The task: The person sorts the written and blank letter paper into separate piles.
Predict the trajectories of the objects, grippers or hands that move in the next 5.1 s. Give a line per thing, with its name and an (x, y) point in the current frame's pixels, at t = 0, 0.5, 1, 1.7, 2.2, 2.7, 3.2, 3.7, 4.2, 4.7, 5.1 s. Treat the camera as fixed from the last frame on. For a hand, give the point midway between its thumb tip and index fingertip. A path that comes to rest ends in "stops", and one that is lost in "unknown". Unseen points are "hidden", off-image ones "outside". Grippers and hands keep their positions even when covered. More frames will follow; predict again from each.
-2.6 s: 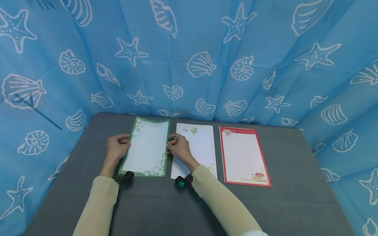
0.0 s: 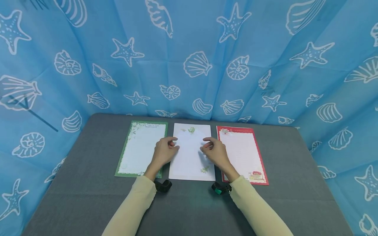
white floral letter paper: (192, 151) (192, 151) (193, 151) (193, 150) (194, 149) (207, 148) (225, 151) (239, 152) stops
left hand: (181, 143) (181, 144) (180, 145) (178, 142) (179, 141) (191, 141) (208, 144) (221, 146) (224, 149) stops
right hand: (206, 144) (213, 147) (214, 147) (214, 144) (216, 142) (232, 142) (249, 144) (262, 146) (265, 147) stops

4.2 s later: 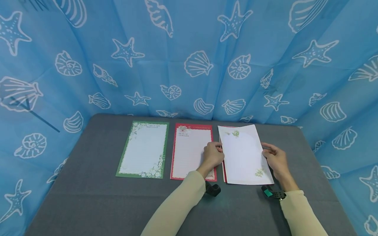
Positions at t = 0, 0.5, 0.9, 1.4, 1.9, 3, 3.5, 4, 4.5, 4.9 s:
red-bordered letter paper: (193, 151) (193, 151) (193, 151) (193, 151) (193, 151) (193, 151) (192, 151) (192, 151) (190, 149) (179, 146)
left hand: (225, 149) (226, 149) (226, 148) (223, 145) (209, 144) (183, 143) (180, 145) (179, 143) (177, 141) (165, 138)
right hand: (267, 147) (267, 149) (266, 148) (260, 145) (237, 145) (213, 146) (215, 148) (215, 146) (213, 142) (204, 140)

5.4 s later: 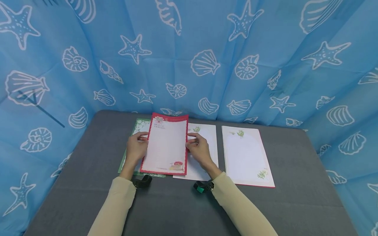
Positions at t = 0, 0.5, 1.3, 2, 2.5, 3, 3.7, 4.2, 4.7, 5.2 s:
red-bordered letter paper: (167, 144) (154, 144) (150, 147) stops
white floral letter paper: (202, 136) (202, 136) (202, 136) (202, 136) (202, 136) (202, 136) (202, 136) (200, 150) stops
left hand: (151, 137) (138, 138) (133, 140) (133, 140) (139, 137) (161, 140) (182, 143) stops
right hand: (191, 139) (178, 140) (173, 142) (172, 142) (178, 141) (193, 141) (214, 143) (219, 146) stops

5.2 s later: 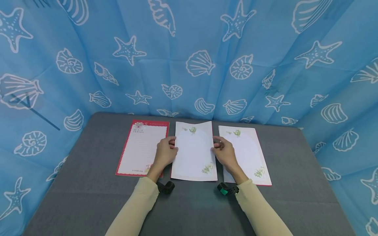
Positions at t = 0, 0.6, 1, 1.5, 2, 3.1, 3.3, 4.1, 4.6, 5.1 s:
white floral letter paper: (194, 151) (205, 148) (217, 148) (232, 151) (241, 153) stops
left hand: (180, 142) (189, 139) (201, 139) (215, 142) (223, 144) (226, 147) (226, 148) (223, 145) (208, 142) (194, 142)
right hand: (216, 143) (230, 140) (241, 141) (256, 144) (265, 145) (266, 150) (265, 150) (262, 147) (245, 145) (223, 145)

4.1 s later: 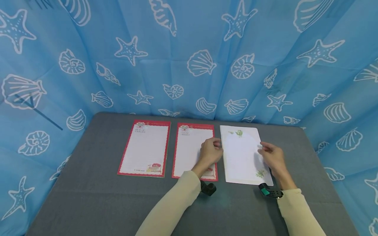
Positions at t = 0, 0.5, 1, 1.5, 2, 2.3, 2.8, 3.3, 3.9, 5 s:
red-bordered letter paper: (195, 151) (195, 151) (195, 151) (195, 151) (195, 151) (194, 150) (196, 150) (196, 149) (182, 146) (151, 147)
left hand: (225, 144) (209, 142) (196, 141) (187, 141) (184, 141) (183, 141) (182, 140) (182, 140) (168, 136) (136, 138)
right hand: (264, 147) (246, 145) (224, 145) (210, 144) (214, 145) (215, 145) (217, 141) (218, 141) (206, 138) (176, 141)

